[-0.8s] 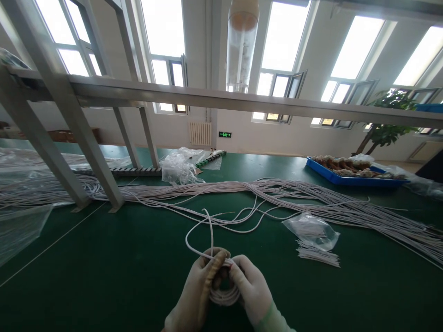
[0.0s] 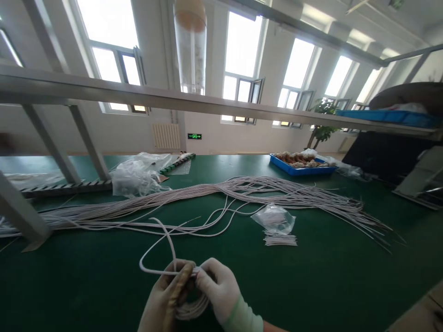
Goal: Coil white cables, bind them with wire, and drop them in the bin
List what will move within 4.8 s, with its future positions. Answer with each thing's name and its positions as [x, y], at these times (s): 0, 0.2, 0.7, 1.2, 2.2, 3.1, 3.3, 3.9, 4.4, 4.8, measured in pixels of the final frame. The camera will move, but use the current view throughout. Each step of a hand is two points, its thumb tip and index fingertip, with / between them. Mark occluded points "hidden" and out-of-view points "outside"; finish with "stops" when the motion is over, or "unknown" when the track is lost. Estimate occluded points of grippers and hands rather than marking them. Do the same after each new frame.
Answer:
white cable: [190, 295] [193, 297] [193, 299] [193, 300] hidden [186, 321] [189, 310] [194, 301] [192, 304] [190, 305]
white wire twist tie: hidden hidden hidden hidden [281, 236] [192, 294] [196, 291] [203, 272] [202, 266] [192, 279]
left hand: [194, 263]/[195, 269] [198, 285]/[192, 267] [196, 263]/[197, 269] [200, 264]/[198, 269] unknown
right hand: [195, 271]/[197, 282] [197, 275]/[197, 282] [286, 242]/[282, 241] [289, 242]/[284, 243] [285, 240]/[279, 239] [207, 288]/[202, 285] [211, 290]/[200, 280] [197, 299]/[196, 270] [198, 294]/[192, 269] [198, 287]/[191, 272]

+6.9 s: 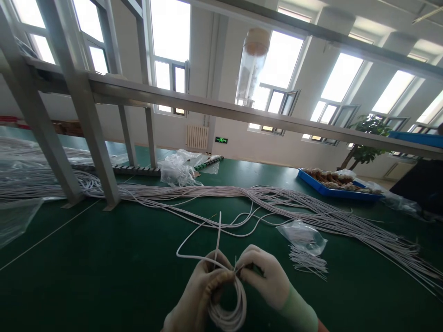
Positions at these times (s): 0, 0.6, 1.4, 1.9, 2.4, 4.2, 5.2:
white cable: [228, 300] [227, 308] [235, 294] [238, 298] [238, 294] [233, 285] [235, 293]
white wire twist tie: [235, 268] [238, 285] [244, 287] [247, 288] hidden hidden [240, 270]
left hand: [233, 269]/[232, 270] [236, 285]/[239, 266] [251, 282]/[241, 255] [247, 291]/[250, 259] [248, 287]/[244, 257] [245, 278]/[233, 247] [243, 276]/[235, 246]
right hand: [242, 271]/[238, 271] [243, 286]/[242, 287] [242, 269]/[243, 284] [249, 291]/[248, 293] [243, 283]/[248, 291] [242, 279]/[244, 285] [244, 261]/[240, 265]

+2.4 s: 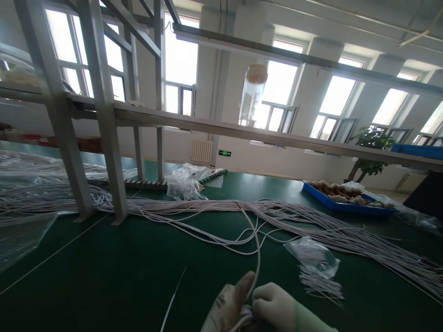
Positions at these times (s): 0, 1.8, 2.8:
white cable: [246, 319] [241, 309] [243, 317]
left hand: [257, 311]/[252, 277] [254, 302]/[239, 266] [252, 297]/[242, 264]
right hand: [252, 308]/[257, 317] [251, 302]/[253, 310] [253, 281]/[248, 286]

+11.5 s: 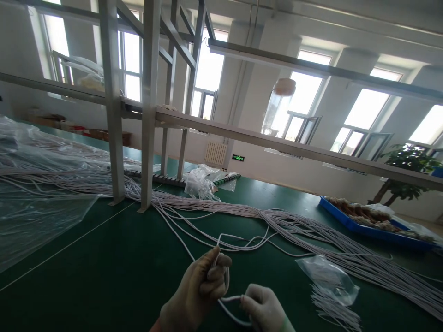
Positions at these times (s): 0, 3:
white cable: [223, 284] [232, 294]
left hand: [222, 251]/[227, 267] [241, 281]/[236, 277]
right hand: [237, 292]/[247, 305] [248, 288]/[254, 298]

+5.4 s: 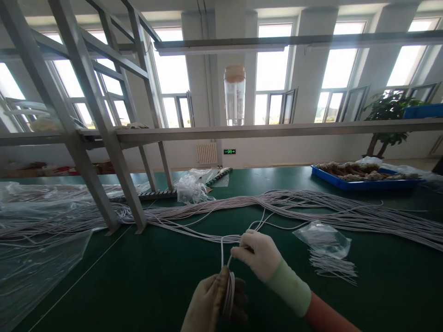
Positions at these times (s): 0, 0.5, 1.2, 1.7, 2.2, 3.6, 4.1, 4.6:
white cable: [228, 291] [208, 274] [223, 275] [222, 281] [226, 275] [224, 279] [232, 288] [230, 290]
left hand: [238, 268]/[242, 289] [200, 248]/[213, 259] [224, 275]/[220, 271] [225, 256]/[234, 273] [229, 277]/[223, 271] [227, 283]/[214, 255] [237, 302]/[220, 260] unknown
right hand: [234, 248]/[241, 254] [227, 313]/[227, 329] [223, 292]/[223, 294] [236, 263]/[242, 266] [224, 292]/[222, 287] [245, 278]/[235, 272] [240, 272]/[231, 278] [238, 294]/[236, 265]

